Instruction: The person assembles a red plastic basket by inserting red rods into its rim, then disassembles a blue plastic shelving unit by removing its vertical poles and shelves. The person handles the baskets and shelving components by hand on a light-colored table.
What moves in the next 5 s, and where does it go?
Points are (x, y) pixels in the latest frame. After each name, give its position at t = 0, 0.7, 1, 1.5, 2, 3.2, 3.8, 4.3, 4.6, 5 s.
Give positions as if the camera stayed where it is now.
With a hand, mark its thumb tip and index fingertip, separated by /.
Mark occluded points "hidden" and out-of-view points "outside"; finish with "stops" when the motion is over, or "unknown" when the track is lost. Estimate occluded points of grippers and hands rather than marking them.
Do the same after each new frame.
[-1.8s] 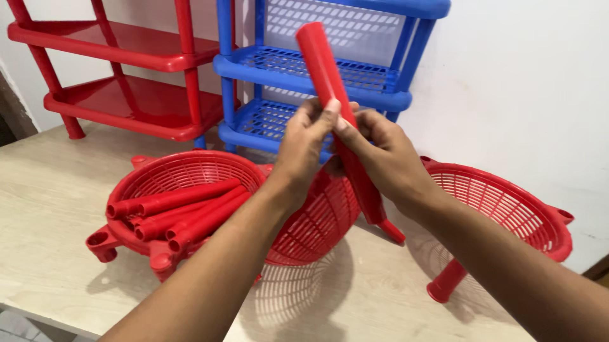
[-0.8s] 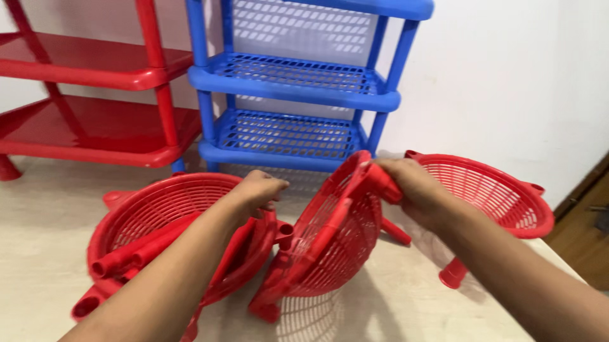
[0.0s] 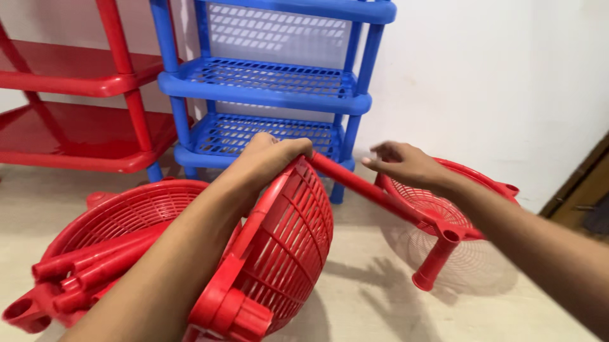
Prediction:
red round basket with open rim sockets: (278, 247) (303, 213) (303, 223) (298, 225) (295, 224) (295, 229) (310, 261) stops
long red plastic rod: (366, 190) (370, 134) (400, 159) (397, 176) (396, 187) (401, 234) (350, 183) (160, 214) (150, 218) (145, 219)
left hand: (305, 151)/(300, 169) (308, 102)/(298, 106) (322, 105)/(323, 125) (326, 112)/(328, 137) (330, 117)/(331, 143) (361, 163)/(346, 179) (350, 149)/(353, 160) (176, 200)/(178, 200) (155, 215)/(155, 203) (104, 213)/(90, 215)
right hand: (363, 162)/(370, 155) (376, 153)/(379, 138) (377, 167)/(375, 163) (359, 182)/(347, 171) (373, 153)/(372, 192) (386, 230)/(400, 215) (345, 167)/(349, 161) (263, 280)/(268, 272) (249, 318)/(262, 291) (254, 253)/(262, 253)

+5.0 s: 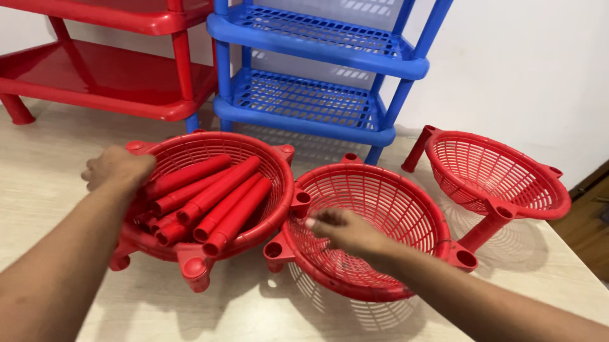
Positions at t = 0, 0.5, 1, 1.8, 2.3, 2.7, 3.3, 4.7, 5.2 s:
red round basket with capped rim tabs: (207, 195) (200, 199) (241, 132) (372, 210) (357, 220) (273, 203) (248, 191) stops
red round basket with open rim sockets: (366, 228) (366, 228) (366, 228) (366, 228) (350, 282) (272, 255) (263, 237) stops
red round basket with open rim sockets: (495, 176) (495, 176) (495, 176) (495, 176) (495, 176) (495, 176) (515, 187) (474, 185) (463, 187)
long red plastic rod: (186, 176) (180, 183) (224, 110) (347, 190) (331, 206) (252, 189) hidden hidden hidden
pile of red plastic rods: (209, 204) (198, 212) (237, 147) (386, 222) (369, 236) (281, 212) (275, 197) stops
short flared red leg: (481, 233) (481, 233) (481, 233) (481, 233) (481, 233) (481, 233) (491, 255) outside outside
short flared red leg: hidden hidden hidden hidden hidden hidden hidden (505, 201) (512, 214)
short flared red leg: (415, 153) (415, 153) (415, 153) (415, 153) (415, 153) (415, 153) (433, 159) (422, 273) (407, 273)
left hand: (148, 165)/(133, 165) (131, 201)/(133, 198) (163, 121)/(164, 116) (311, 205)/(290, 196) (297, 222)/(275, 214) (207, 205)/(195, 202) (224, 143)/(206, 130) (454, 173)/(427, 168) (482, 107)/(423, 142)
right hand: (308, 221)/(310, 222) (297, 195)/(296, 202) (334, 153)/(333, 158) (448, 221)/(463, 224) (431, 235)/(438, 237) (352, 207)/(353, 210) (442, 189)/(453, 168) (538, 132)/(496, 150) (513, 146)/(506, 165)

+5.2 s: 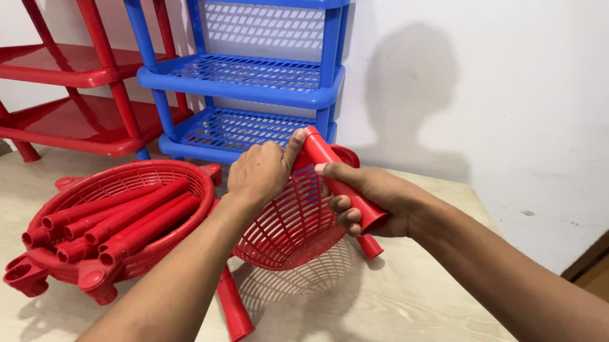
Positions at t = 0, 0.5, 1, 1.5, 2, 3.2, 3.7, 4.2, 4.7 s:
red round basket with open rim sockets: (290, 214) (286, 207) (285, 208) (290, 205) (290, 204) (251, 211) (251, 211) (290, 213) (290, 208)
short flared red leg: (348, 188) (349, 179) (341, 167) (350, 173) (347, 177) (113, 179) (126, 183) (139, 186) (139, 186)
short flared red leg: (367, 244) (355, 228) (349, 225) (354, 226) (352, 225) (304, 244) (316, 236) (328, 229) (324, 132)
short flared red leg: (232, 306) (235, 299) (235, 302) (240, 296) (240, 299) (208, 303) (208, 303) (238, 292) (311, 294)
left hand: (300, 133)/(277, 170) (306, 127)/(283, 162) (308, 127)/(284, 161) (308, 126)/(284, 158) (308, 126)/(286, 161) (129, 189)/(111, 180) (148, 170)/(144, 160) (281, 153)/(288, 161) (311, 117)/(315, 133)
right hand: (320, 170)/(330, 190) (343, 153)/(332, 184) (332, 186)/(352, 185) (345, 180)/(343, 197) (344, 189)/(358, 200) (143, 215)/(140, 213) (215, 167)/(217, 162) (315, 150)/(332, 162) (240, 245)/(236, 189)

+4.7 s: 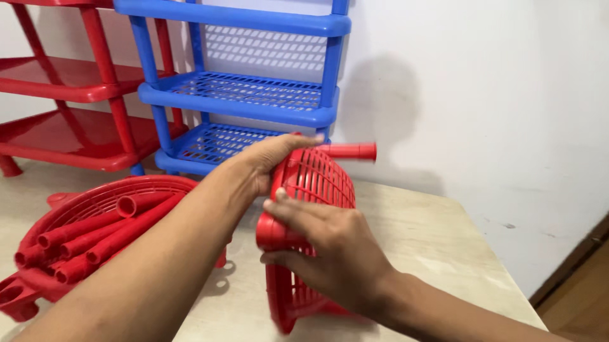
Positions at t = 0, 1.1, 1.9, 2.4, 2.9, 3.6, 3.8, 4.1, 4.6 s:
red round basket with open rim sockets: (309, 223) (296, 235) (288, 232) (288, 230) (299, 241) (291, 237) (280, 295) stops
short flared red leg: (347, 151) (366, 179) (357, 198) (354, 212) (364, 246) (337, 153) (215, 143) (106, 176) (111, 211)
short flared red leg: (328, 310) (364, 262) (361, 267) hidden hidden (349, 236) (338, 251) stops
left hand: (322, 136)/(323, 151) (297, 148)/(279, 178) (287, 159)/(268, 195) (288, 168)/(271, 208) (292, 190)/(279, 227) (296, 174)/(291, 177) (258, 160)/(277, 157) (138, 175)/(137, 198) (140, 222)/(115, 208)
right hand: (266, 261)/(263, 206) (362, 176)/(332, 182) (347, 191)/(323, 213) (341, 206)/(349, 222) (355, 228)/(338, 260) (344, 178)/(366, 159) (271, 171)/(287, 155) (205, 268)/(221, 214) (232, 324)/(248, 282)

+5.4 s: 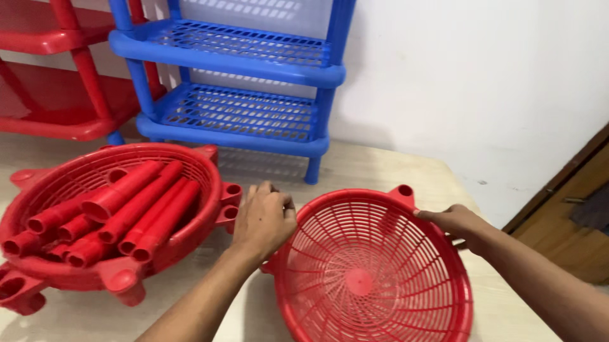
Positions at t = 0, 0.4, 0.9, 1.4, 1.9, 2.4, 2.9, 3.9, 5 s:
red round basket with open rim sockets: (371, 271) (374, 265) (311, 222) (295, 212) (287, 217) (290, 212) (287, 216) (277, 229) (276, 243)
short flared red leg: (389, 220) (392, 156) (359, 137) (355, 154) (344, 146) (356, 151) (355, 157) (412, 182) (84, 151)
left hand: (289, 211)/(289, 209) (351, 159)/(338, 191) (293, 131)/(293, 159) (286, 132)/(256, 169) (279, 122)/(252, 160) (290, 126)/(262, 162) (297, 127)/(268, 167) (326, 255)/(295, 240) (97, 149)/(60, 165)
right hand: (416, 215)/(427, 229) (397, 179)/(382, 176) (370, 117)/(377, 103) (349, 171)/(351, 177) (347, 166)/(357, 151) (378, 144)/(351, 168) (405, 148)/(360, 179) (400, 204)/(420, 197) (240, 329)/(245, 282)

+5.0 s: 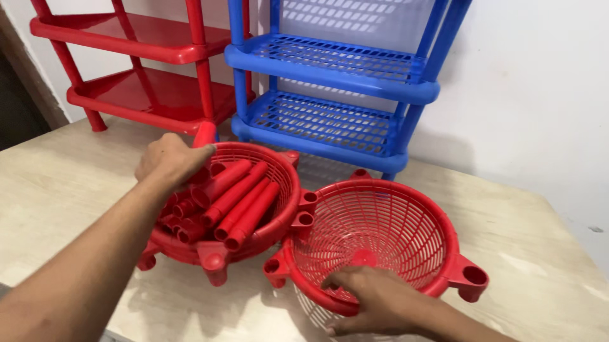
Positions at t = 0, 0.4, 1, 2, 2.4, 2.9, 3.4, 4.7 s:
red round basket with capped rim tabs: (224, 199) (224, 199) (208, 201) (310, 173) (350, 209) (370, 228) (435, 219) (505, 171)
red round basket with open rim sockets: (228, 245) (228, 245) (195, 250) (294, 231) (335, 271) (360, 287) (438, 274) (497, 199)
red round basket with open rim sockets: (369, 242) (369, 242) (369, 242) (369, 242) (369, 242) (369, 242) (444, 289) (493, 210)
pile of red plastic rods: (221, 202) (221, 202) (205, 213) (320, 193) (358, 226) (378, 247) (458, 234) (504, 168)
short flared red leg: (221, 169) (221, 169) (213, 170) (308, 136) (350, 170) (370, 193) (429, 185) (502, 143)
short flared red leg: (222, 182) (222, 182) (216, 186) (326, 152) (366, 190) (385, 211) (457, 201) (513, 151)
short flared red leg: (202, 147) (200, 164) (210, 168) (294, 135) (329, 168) (342, 191) (387, 192) (477, 142)
left hand: (216, 147)/(186, 158) (168, 155)/(123, 152) (161, 205)/(168, 208) (254, 170)/(259, 173) (290, 204)/(289, 209) (306, 226)/(304, 235) (377, 228)/(365, 246) (375, 196)/(369, 201)
right hand: (328, 330)/(329, 284) (311, 217)/(313, 236) (278, 222)/(276, 235) (414, 196)/(401, 204) (439, 236)/(430, 256) (444, 252)/(451, 278) (521, 246)/(501, 260) (536, 190)/(520, 195)

